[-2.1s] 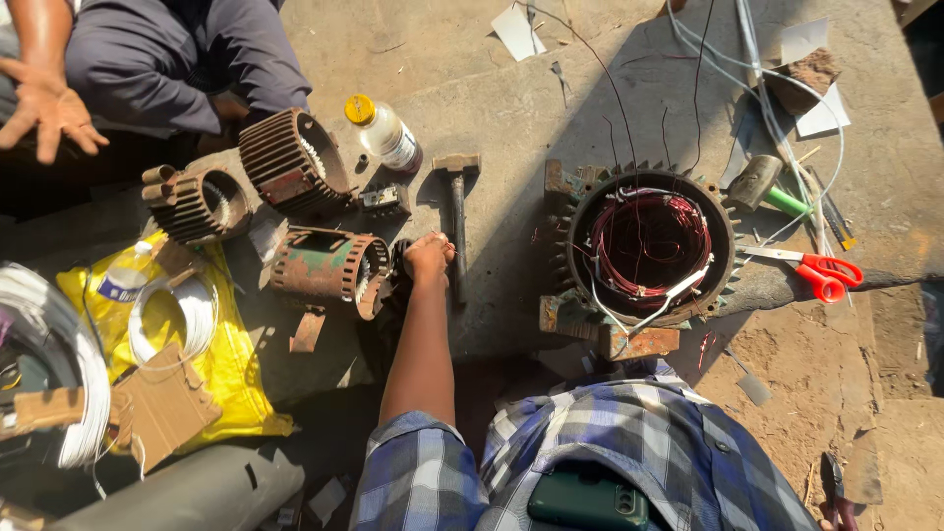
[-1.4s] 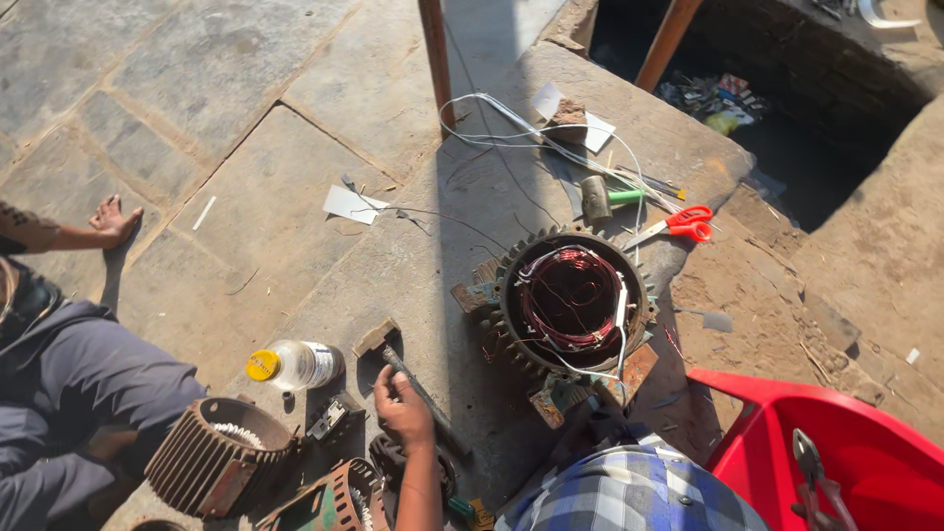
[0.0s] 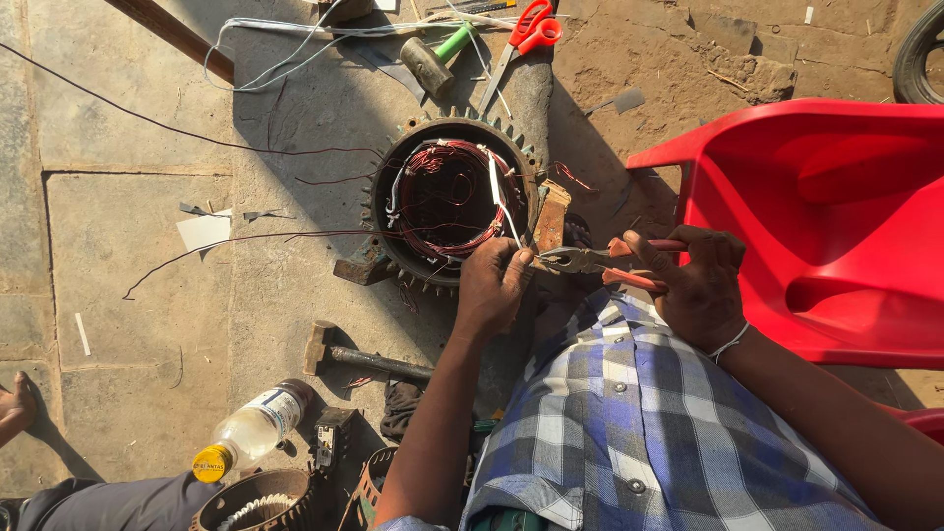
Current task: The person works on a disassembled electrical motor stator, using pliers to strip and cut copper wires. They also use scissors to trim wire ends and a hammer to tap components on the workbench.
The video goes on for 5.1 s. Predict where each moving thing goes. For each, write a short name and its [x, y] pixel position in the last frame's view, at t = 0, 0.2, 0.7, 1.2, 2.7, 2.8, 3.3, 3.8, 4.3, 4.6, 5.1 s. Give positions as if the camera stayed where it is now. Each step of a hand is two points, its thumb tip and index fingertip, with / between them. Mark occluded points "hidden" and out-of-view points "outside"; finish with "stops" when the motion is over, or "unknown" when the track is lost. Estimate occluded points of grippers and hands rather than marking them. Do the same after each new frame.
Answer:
red-handled pliers: [602, 261] [598, 262] [606, 270] [602, 262] outside outside stops
motor stator with copper windings: [450, 198] [450, 197] [452, 197] [452, 197] [452, 184] [453, 181] [445, 178] stops
left hand: [529, 252]/[525, 259] [531, 254]/[525, 258] [528, 254]/[524, 261] [528, 253]/[526, 260] [520, 230]/[505, 233] [531, 243]/[520, 247] [606, 263]/[595, 269] [566, 241]/[556, 245] [580, 188]/[562, 182] [590, 208]/[576, 206] [559, 237]/[549, 236]
right hand: [632, 280]/[627, 237] [632, 275]/[621, 237] [646, 302]/[627, 276] [622, 281]/[623, 233] outside outside [469, 62]/[467, 57] [468, 62]/[472, 58] [560, 133]/[543, 131] [582, 194]/[568, 194] [532, 226]/[526, 227]

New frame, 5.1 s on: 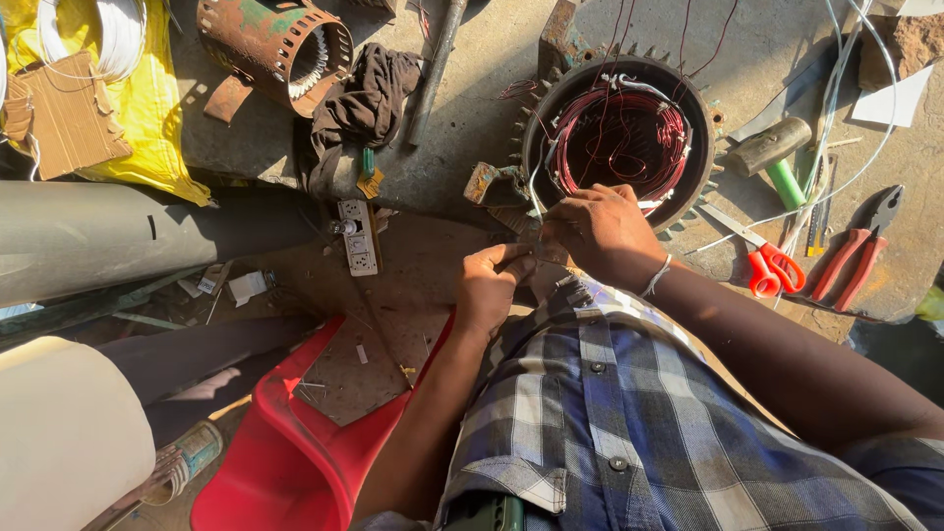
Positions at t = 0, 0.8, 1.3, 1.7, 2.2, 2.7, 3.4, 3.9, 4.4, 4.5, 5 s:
left hand: [532, 260]/[535, 251] [539, 249]/[542, 245] [539, 250]/[541, 244] [538, 251]/[542, 244] [533, 238]/[523, 214] [532, 233]/[526, 199] [537, 226]/[558, 210] [550, 220]/[544, 219] stops
right hand: [548, 234]/[549, 228] [548, 238]/[550, 230] [547, 237]/[551, 230] [546, 241]/[548, 232] [552, 242]/[545, 223] [559, 241]/[552, 226] [608, 219]/[602, 208] [582, 228]/[577, 214] [561, 227]/[560, 214] stops

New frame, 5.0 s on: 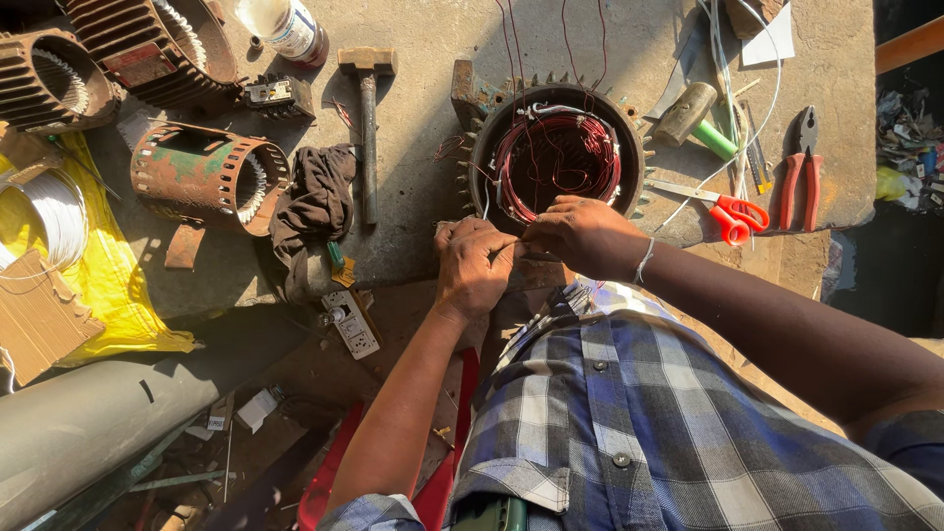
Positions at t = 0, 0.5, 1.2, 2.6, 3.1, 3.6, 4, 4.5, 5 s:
left hand: [518, 244]/[516, 249] [515, 248]/[508, 247] [523, 261]/[518, 254] [520, 246]/[529, 243] [512, 227]/[521, 215] [523, 241]/[524, 223] [481, 211]/[487, 197] [551, 250]/[554, 225] [491, 232]/[511, 202]
right hand: [532, 247]/[529, 239] [522, 251]/[530, 243] [549, 247]/[544, 236] [531, 250]/[525, 241] [566, 250]/[559, 238] [565, 252]/[564, 243] [569, 248]/[563, 230] [603, 212]/[595, 222] [613, 194]/[607, 204]

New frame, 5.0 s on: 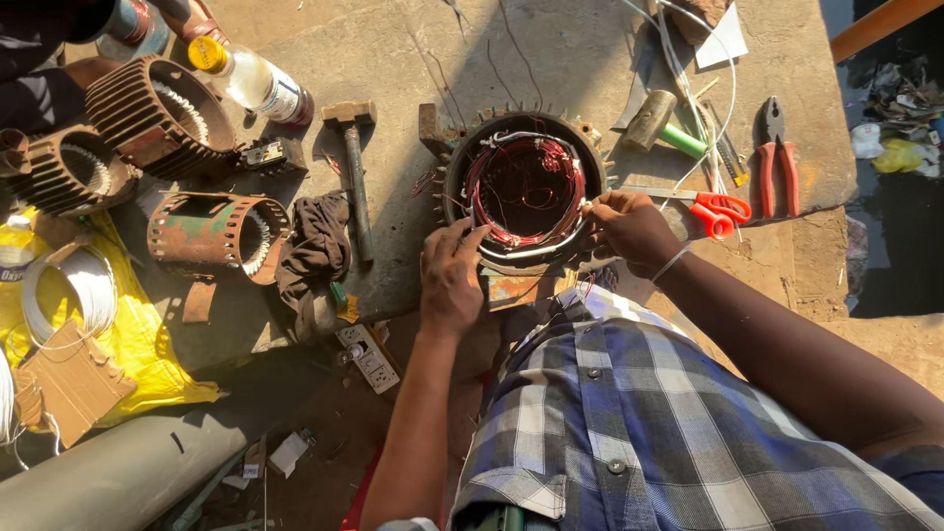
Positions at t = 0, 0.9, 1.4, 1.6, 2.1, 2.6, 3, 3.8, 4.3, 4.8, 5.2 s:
motor stator with copper windings: [524, 189] [524, 193] [520, 191] [520, 194] [522, 190] [521, 188] [520, 187] [523, 188] [518, 197] [500, 210] [500, 203]
left hand: [471, 256]/[484, 226] [494, 258]/[481, 245] [579, 239]/[557, 205] [581, 226]/[559, 195] [577, 215]/[554, 195] [584, 211]/[547, 192] [578, 215]/[554, 220] [388, 242]/[389, 223] [381, 199]/[386, 185] [420, 144]/[433, 166] [526, 192]/[518, 178]
right hand: [587, 206]/[583, 215] [592, 205]/[591, 209] [588, 198]/[590, 199] [586, 199]/[590, 198] [577, 200]/[583, 186] [573, 195]/[606, 165] [577, 192]/[604, 150] [536, 67]/[509, 78] [563, 117]/[546, 117] [581, 200]/[590, 167] [571, 202]/[563, 195]

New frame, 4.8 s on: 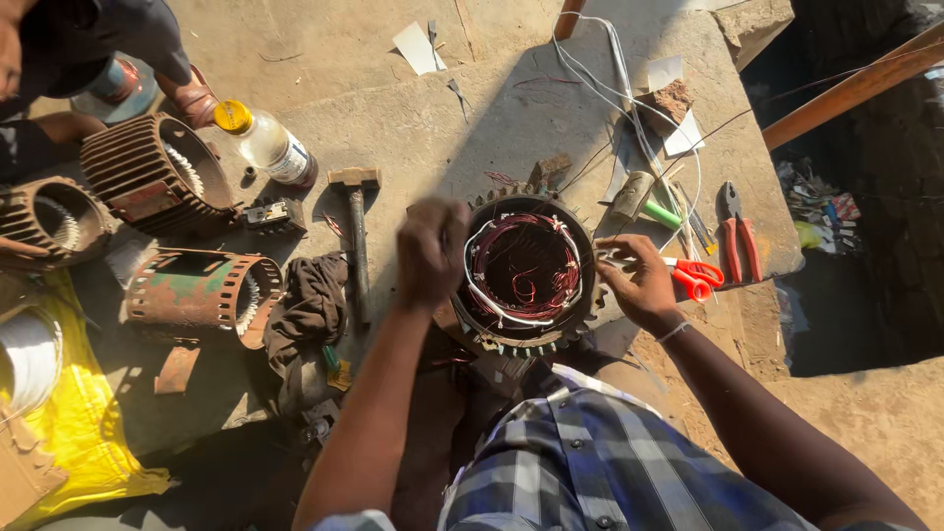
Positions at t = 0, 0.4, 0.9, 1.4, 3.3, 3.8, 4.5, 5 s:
motor stator with copper windings: [524, 270] [514, 264] [512, 268] [515, 268] [530, 243] [518, 266] stops
left hand: [459, 206]/[466, 227] [538, 254]/[528, 242] [544, 257]/[536, 263] [552, 254]/[551, 263] [560, 236]/[552, 229] [553, 266]/[547, 239] [623, 330]/[627, 311] [597, 337]/[608, 312]
right hand: [594, 262]/[600, 233] [583, 264]/[575, 257] [585, 273]/[577, 260] [600, 264]/[605, 239] unknown

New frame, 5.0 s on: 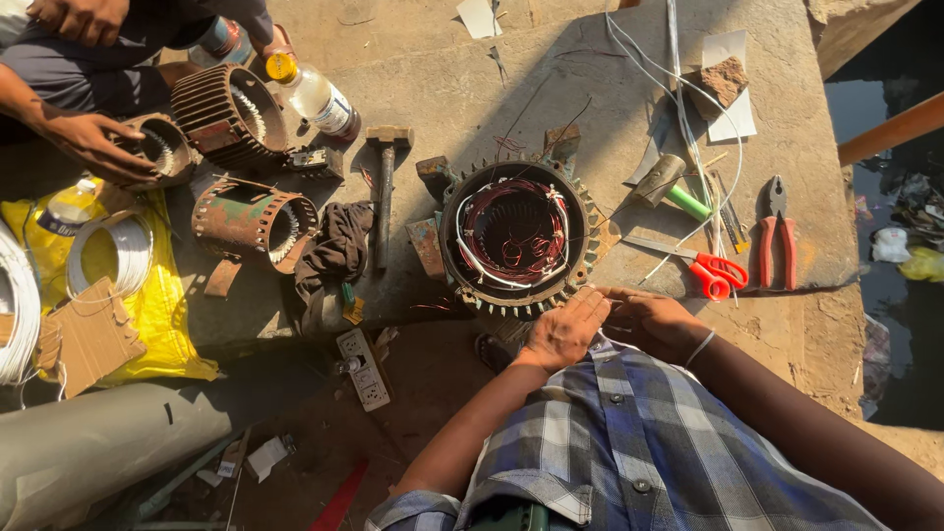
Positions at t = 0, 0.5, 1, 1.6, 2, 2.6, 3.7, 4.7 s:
short white insulating sleeve: hidden hidden hidden hidden hidden hidden [620, 142] [535, 205]
left hand: [591, 321]/[607, 298] [595, 316]/[593, 313] [498, 234]/[472, 208] [452, 209]/[475, 217] [476, 226]/[495, 225] [515, 245]/[512, 242] [440, 208]/[441, 194] [464, 209]/[468, 201]
right hand: [619, 304]/[595, 289] [632, 215]/[612, 195] [563, 182]/[545, 171] [495, 222]/[481, 193] [503, 228]/[499, 213] [769, 251]/[754, 234] [656, 148]/[656, 140] [587, 263]/[589, 244]

